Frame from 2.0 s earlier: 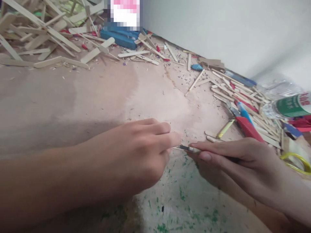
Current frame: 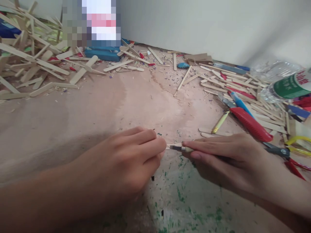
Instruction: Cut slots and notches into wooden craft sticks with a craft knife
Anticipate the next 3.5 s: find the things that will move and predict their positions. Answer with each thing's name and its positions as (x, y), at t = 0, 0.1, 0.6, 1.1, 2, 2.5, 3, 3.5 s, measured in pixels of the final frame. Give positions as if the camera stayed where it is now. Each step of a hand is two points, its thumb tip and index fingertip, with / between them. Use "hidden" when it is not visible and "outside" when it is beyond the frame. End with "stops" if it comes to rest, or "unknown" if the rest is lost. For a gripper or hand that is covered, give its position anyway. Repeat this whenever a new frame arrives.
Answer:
craft knife with dark handle: (188, 150) (188, 150) (192, 150) (195, 148) (193, 150) (186, 149) stops
left hand: (157, 157)/(152, 170) (156, 155)/(152, 168) (156, 149)/(156, 158) (154, 141)/(158, 151) (151, 134)/(156, 149) (151, 136)/(155, 152) (147, 138)/(147, 156) (148, 137)/(148, 155)
right hand: (190, 154)/(176, 148) (190, 153)/(175, 148) (195, 152)/(179, 148) (196, 151)/(180, 144) (196, 153)/(180, 145) (188, 155)/(172, 148) (186, 154)/(172, 149) (185, 153)/(174, 150)

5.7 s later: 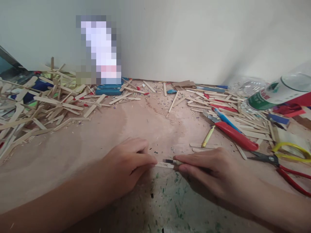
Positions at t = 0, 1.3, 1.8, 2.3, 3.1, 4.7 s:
craft knife with dark handle: (178, 163) (169, 155) (183, 151) (202, 146) (201, 146) (182, 166)
slotted wooden craft stick: (162, 164) hidden hidden (159, 153) (169, 167) (164, 169)
right hand: (177, 164)/(170, 168) (166, 161)/(170, 155) unknown

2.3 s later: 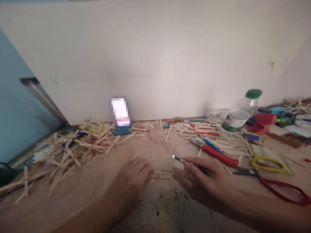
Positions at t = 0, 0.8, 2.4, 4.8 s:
craft knife with dark handle: (187, 163) (185, 162) (177, 183) (177, 181)
slotted wooden craft stick: (160, 176) (167, 184) (165, 188) (164, 185)
left hand: (150, 171)/(153, 178) (155, 179)/(159, 190) (160, 182)/(161, 195) (152, 181)/(158, 194)
right hand: (180, 161)/(178, 170) (185, 165)/(178, 162) (176, 181)/(175, 196) (184, 183)/(169, 180)

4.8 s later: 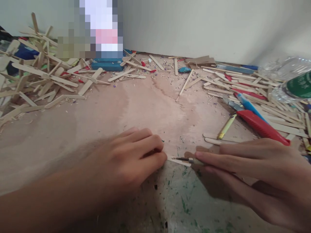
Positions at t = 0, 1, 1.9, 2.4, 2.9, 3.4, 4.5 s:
craft knife with dark handle: (197, 161) (188, 163) (189, 160) (191, 160) (192, 160) (191, 157) (189, 160)
left hand: (154, 153)/(160, 166) (151, 151)/(154, 167) (146, 149)/(150, 169) (148, 149)/(151, 166) (157, 154)/(152, 166) (147, 150)/(151, 164) (147, 151)/(146, 167)
right hand: (210, 167)/(185, 157) (214, 176)/(180, 155) (188, 160)/(174, 157) unknown

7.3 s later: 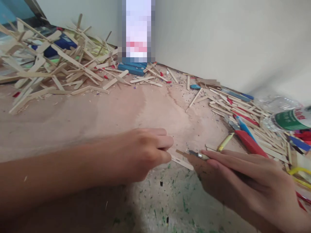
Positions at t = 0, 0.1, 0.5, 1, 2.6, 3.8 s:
craft knife with dark handle: (205, 157) (205, 157) (200, 172) (200, 166) (195, 168) (196, 173)
slotted wooden craft stick: (177, 160) (178, 161) (178, 161) (178, 152) (186, 176) (186, 177)
left hand: (150, 149)/(154, 170) (152, 150)/(157, 170) (151, 149)/(159, 168) (162, 143)/(164, 155) (175, 164)/(173, 167) (178, 168)/(171, 169)
right hand: (209, 162)/(195, 156) (210, 162)/(196, 157) (205, 183)/(192, 167) (203, 169)/(194, 173) (201, 174)/(189, 163) (206, 183)/(193, 171)

